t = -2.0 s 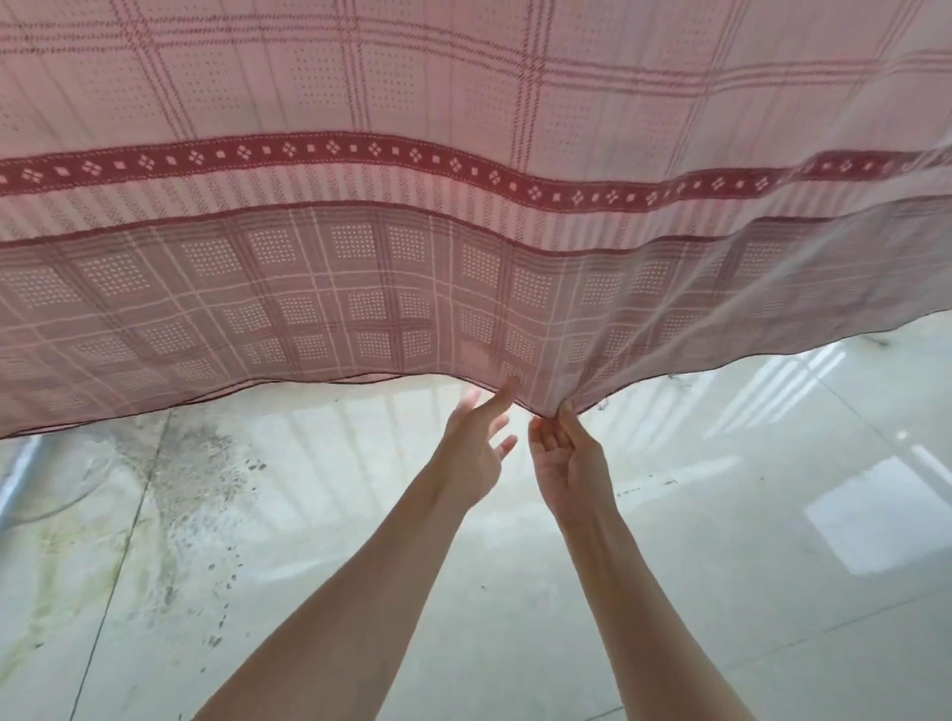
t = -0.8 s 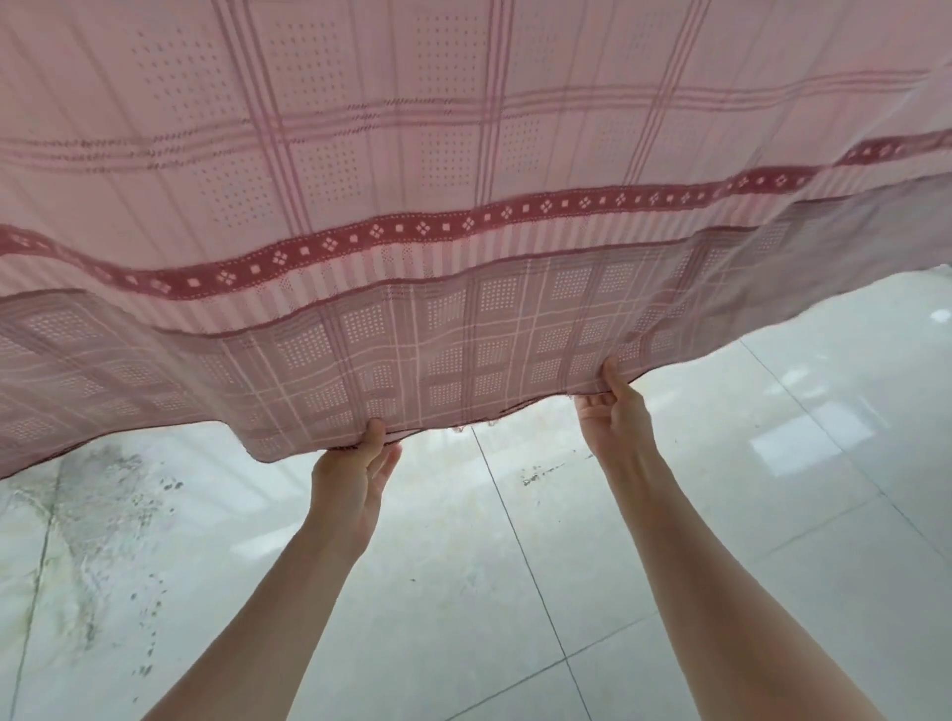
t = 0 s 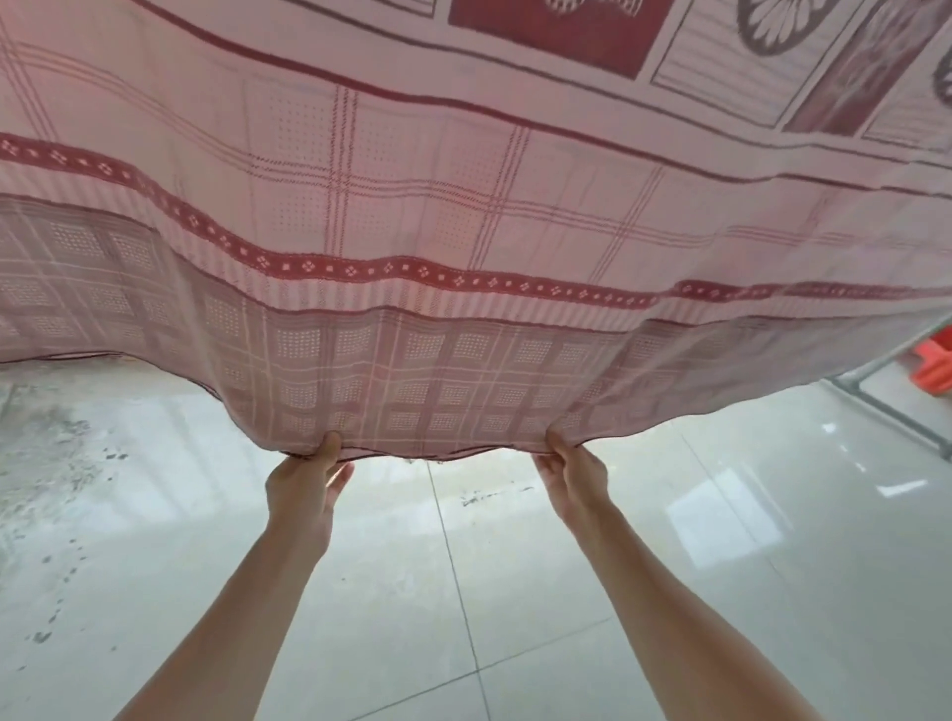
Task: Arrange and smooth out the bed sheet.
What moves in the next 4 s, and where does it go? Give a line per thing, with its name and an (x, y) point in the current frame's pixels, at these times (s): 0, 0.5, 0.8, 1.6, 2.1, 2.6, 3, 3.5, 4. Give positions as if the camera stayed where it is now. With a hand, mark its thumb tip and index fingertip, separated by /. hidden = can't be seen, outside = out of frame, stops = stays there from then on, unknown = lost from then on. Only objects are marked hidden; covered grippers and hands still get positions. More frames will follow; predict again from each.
pink patterned bed sheet: (476, 223) (610, 222) (691, 218) (640, 233) (673, 221) (759, 212) (787, 230) (790, 244) (835, 260)
left hand: (342, 438)/(334, 431) (463, 398)/(463, 398) (609, 366)/(612, 359) (553, 360)/(556, 352) (600, 348)/(603, 342) (674, 352)/(674, 346) (714, 350)/(718, 345) (703, 351)/(710, 344) (805, 360)/(805, 356)
right hand: (542, 430)/(545, 422) (659, 372)/(661, 369) (683, 365)/(694, 360) (680, 356)/(680, 349) (679, 353)/(676, 347) (776, 323)/(765, 318) (800, 343)/(801, 340) (793, 351)/(797, 346) (809, 362)/(809, 356)

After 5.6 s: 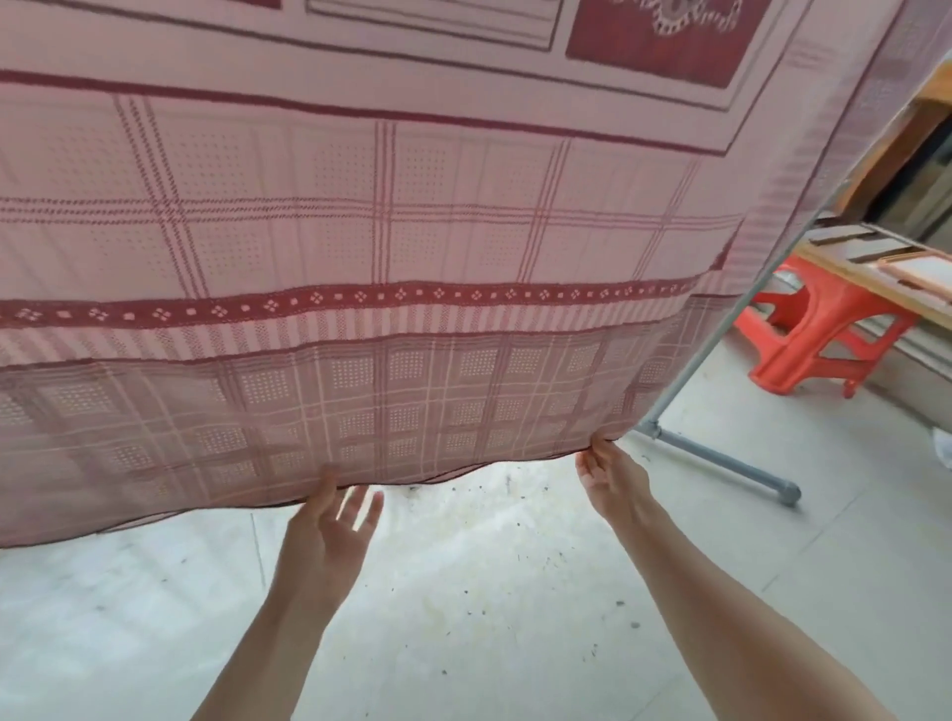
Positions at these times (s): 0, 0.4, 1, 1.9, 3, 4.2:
pink patterned bed sheet: (394, 245) (499, 240) (541, 224) (546, 240) outside outside
left hand: (343, 472)/(340, 465) (563, 444)/(571, 435) (529, 410)/(557, 410) (572, 388)/(575, 383) outside outside
right hand: (583, 438)/(588, 432) (616, 410)/(609, 411) (717, 348)/(711, 344) (708, 357)/(712, 351) outside outside

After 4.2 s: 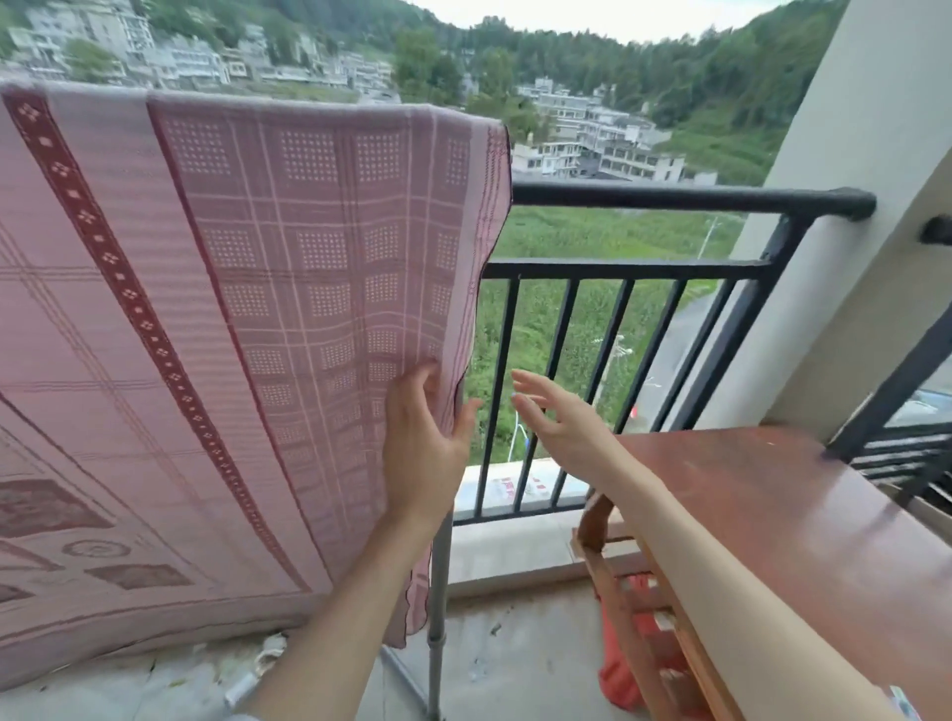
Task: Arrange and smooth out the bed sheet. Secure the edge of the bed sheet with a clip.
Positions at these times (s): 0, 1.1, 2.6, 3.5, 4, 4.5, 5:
pink patterned bed sheet: (238, 364) (264, 351) (344, 412) (398, 420) (815, 583) stops
white plastic clip: hidden hidden hidden hidden (918, 706) outside outside
left hand: (475, 398)/(436, 366) (478, 367)/(493, 369) (462, 505)/(460, 496) (471, 538)/(461, 529) (658, 603)/(629, 574) outside/(834, 704) outside
right hand: (508, 398)/(506, 367) (462, 295)/(452, 315) (469, 518)/(450, 515) (475, 542)/(456, 540) (690, 614)/(685, 573) outside outside

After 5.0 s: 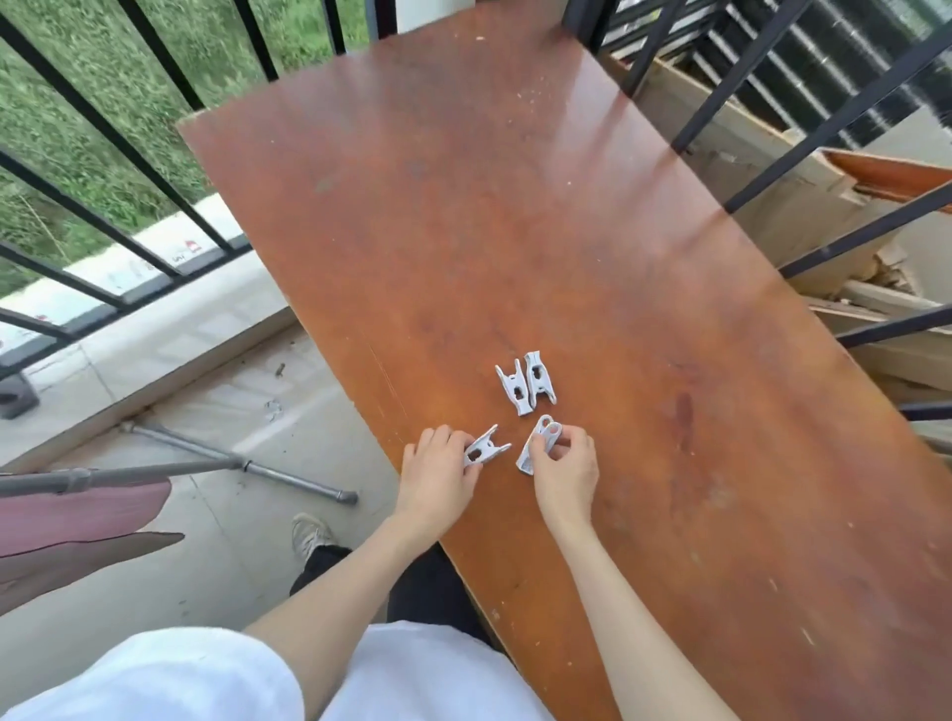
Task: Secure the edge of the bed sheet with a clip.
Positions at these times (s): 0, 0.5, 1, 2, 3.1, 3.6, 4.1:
white plastic clip: (483, 447) (185, 411) outside hidden hidden hidden hidden
white plastic clip: (538, 444) (164, 434) outside hidden hidden hidden hidden
left hand: (478, 448)/(472, 425) (170, 427)/(171, 400) outside unknown
right hand: (542, 437)/(545, 435) (239, 388)/(225, 352) outside unknown

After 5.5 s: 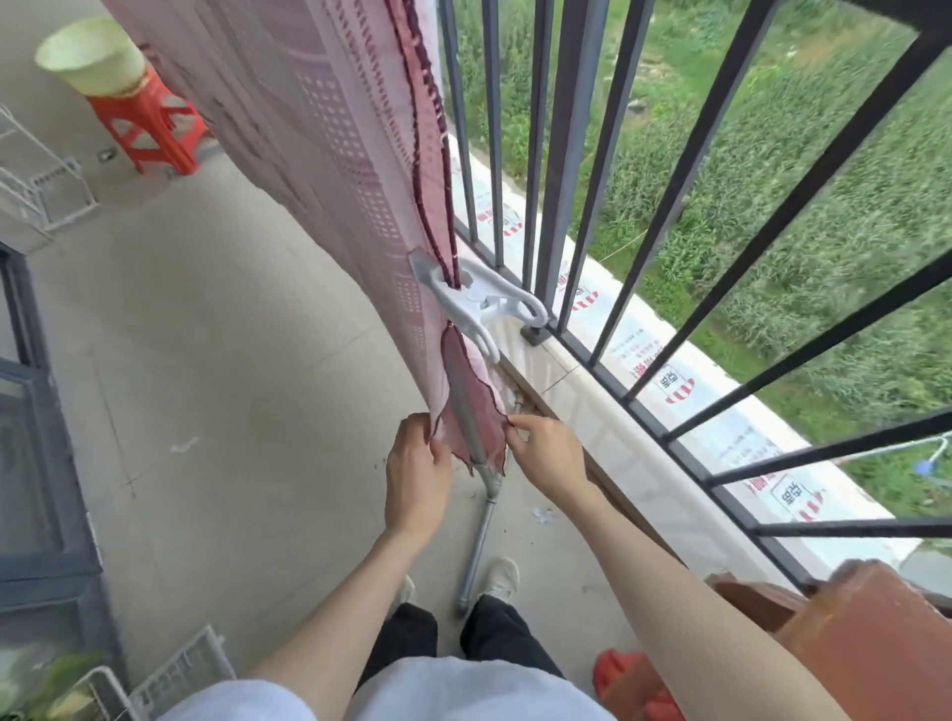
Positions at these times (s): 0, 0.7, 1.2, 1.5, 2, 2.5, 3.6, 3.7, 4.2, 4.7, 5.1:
pink patterned bed sheet: (335, 164) (306, 163) (257, 191) (264, 234) (275, 258) (290, 264) (291, 281) (292, 283) (288, 294) (283, 300) (285, 306)
white plastic clip: hidden hidden hidden hidden (479, 485) (482, 499) (497, 494) (497, 497) (497, 489) (489, 478) (483, 466)
left hand: (431, 437)/(435, 439) (467, 431)/(468, 433) (492, 427)/(477, 435) (473, 421)/(465, 435) (482, 432)/(488, 446) (478, 437)/(466, 452) (470, 434)/(463, 445) (470, 433)/(464, 451) (472, 431)/(481, 462) (473, 431)/(475, 463) (470, 434)/(460, 465)
right hand: (508, 424)/(505, 441) (475, 442)/(473, 438) (487, 445)/(477, 452) (491, 462)/(482, 465) (473, 440)/(479, 454) (479, 451)/(478, 460) (509, 481)/(510, 479) (512, 488)/(512, 487) (503, 497)/(492, 500) (494, 486)/(489, 491) (495, 466)/(477, 480)

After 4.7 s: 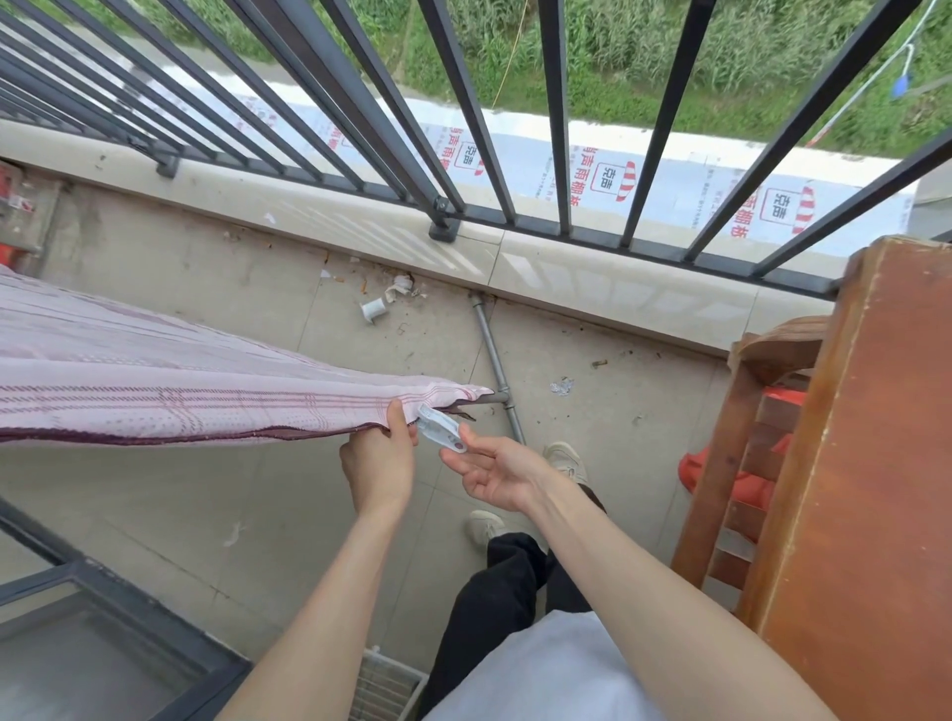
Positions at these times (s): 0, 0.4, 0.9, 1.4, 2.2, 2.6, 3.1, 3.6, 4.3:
pink patterned bed sheet: (178, 375) (187, 377) (393, 333) stops
white plastic clip: hidden hidden outside outside outside outside (85, 536) outside outside
left hand: (387, 401)/(414, 428) (388, 404)/(408, 435) (480, 513)/(477, 471) outside outside outside outside outside outside
right hand: (451, 434)/(449, 442) (436, 417)/(427, 443) (518, 477)/(560, 434) outside outside outside (12, 594)/(29, 550) outside outside

